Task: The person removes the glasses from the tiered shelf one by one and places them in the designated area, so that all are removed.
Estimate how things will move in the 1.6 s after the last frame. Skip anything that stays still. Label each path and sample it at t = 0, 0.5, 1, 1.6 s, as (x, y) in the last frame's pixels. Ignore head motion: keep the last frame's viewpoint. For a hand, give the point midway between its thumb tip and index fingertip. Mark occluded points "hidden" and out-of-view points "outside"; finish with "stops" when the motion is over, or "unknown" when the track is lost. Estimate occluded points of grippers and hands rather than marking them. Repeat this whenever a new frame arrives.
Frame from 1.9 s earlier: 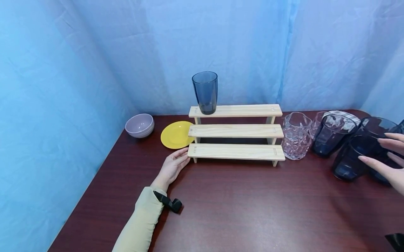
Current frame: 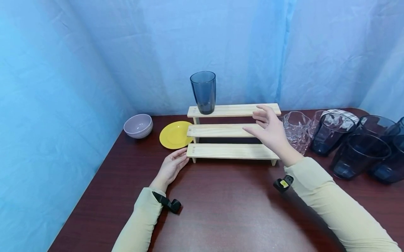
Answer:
right hand: (253, 116) (239, 106) (230, 99) unknown

